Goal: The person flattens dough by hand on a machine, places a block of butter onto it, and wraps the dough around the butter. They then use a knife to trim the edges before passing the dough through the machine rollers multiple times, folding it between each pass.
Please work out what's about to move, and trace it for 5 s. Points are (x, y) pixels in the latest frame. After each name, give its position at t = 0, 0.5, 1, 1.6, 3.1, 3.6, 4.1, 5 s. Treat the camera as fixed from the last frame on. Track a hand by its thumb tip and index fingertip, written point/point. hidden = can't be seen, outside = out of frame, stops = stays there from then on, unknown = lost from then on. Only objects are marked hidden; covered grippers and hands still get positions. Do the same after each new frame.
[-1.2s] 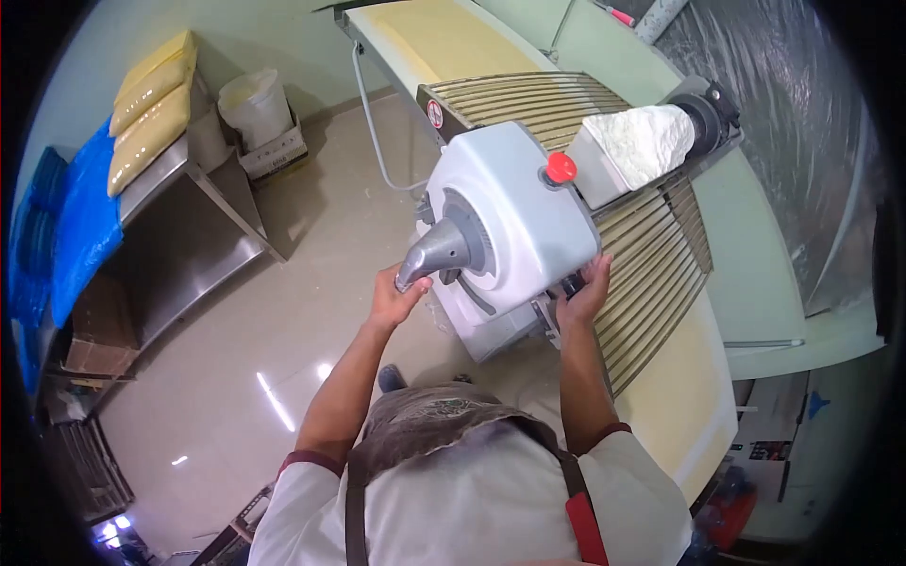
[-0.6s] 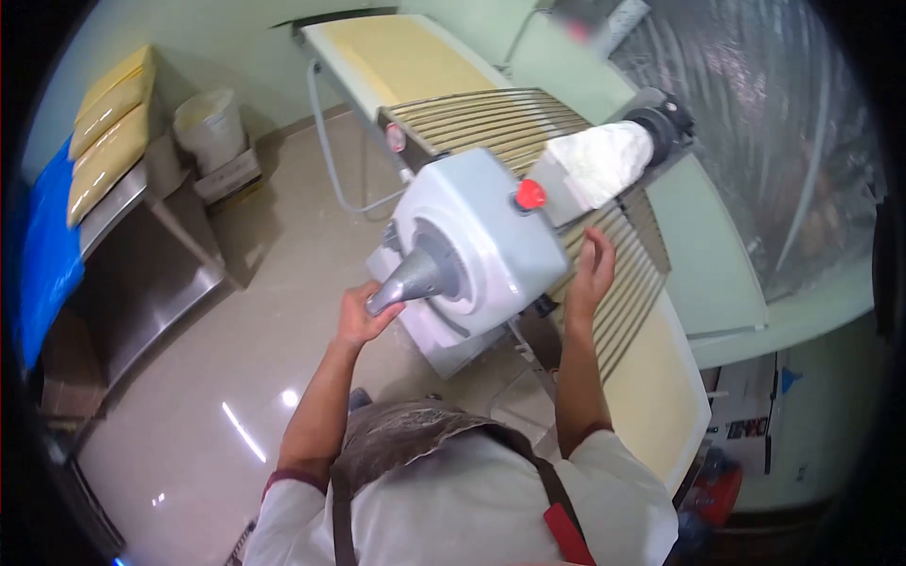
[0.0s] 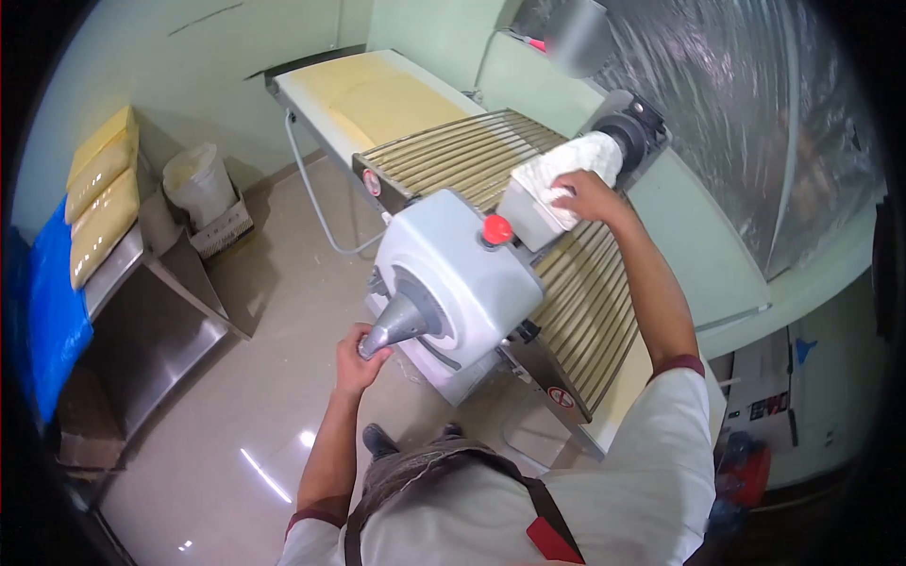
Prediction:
yellow dough sheet: (418, 125) (418, 125) (418, 125) (418, 125) (662, 401) (669, 414) (649, 411) (625, 363)
left hand: (391, 351)/(372, 332) (407, 182)/(389, 170) (370, 167)/(353, 165) (381, 163)/(360, 172) (361, 163)/(354, 160) (431, 191)/(408, 185) (393, 347)/(378, 343) (388, 345)/(376, 339)
right hand: (554, 201)/(552, 185) (665, 292)/(662, 302) (696, 451)/(693, 448) (671, 433)/(668, 428) (647, 406)/(666, 402) (639, 426)/(659, 424) (605, 417)/(625, 409) (614, 396)/(627, 390)

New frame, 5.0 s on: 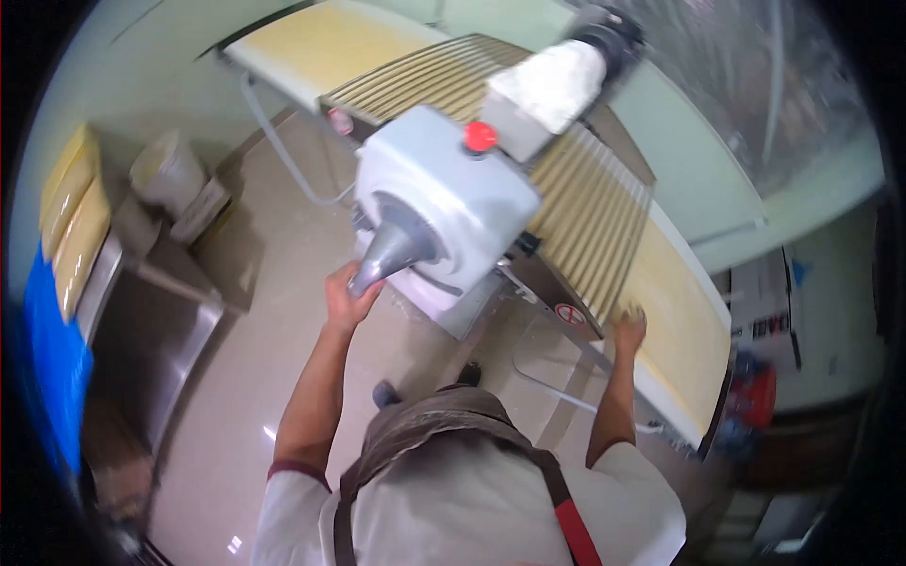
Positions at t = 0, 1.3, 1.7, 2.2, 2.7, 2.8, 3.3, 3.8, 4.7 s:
yellow dough sheet: (630, 276) (417, 96) (379, 57) (365, 73) (362, 51) (367, 53) (369, 60) (346, 59) (313, 34)
left hand: (382, 281)/(368, 277) (362, 64)/(366, 47) (336, 41)/(344, 45) outside (431, 53)/(448, 41) (424, 64)/(442, 49) (404, 56)/(420, 43) (344, 28)/(356, 18) (365, 9)/(363, 13)
right hand: (623, 311)/(635, 304) (315, 87)/(327, 76) (315, 44)/(328, 38) (297, 34)/(303, 34) (376, 67)/(389, 73) (376, 69)/(395, 75) (384, 73)/(403, 68) (499, 178)/(534, 189) (279, 41)/(292, 43)

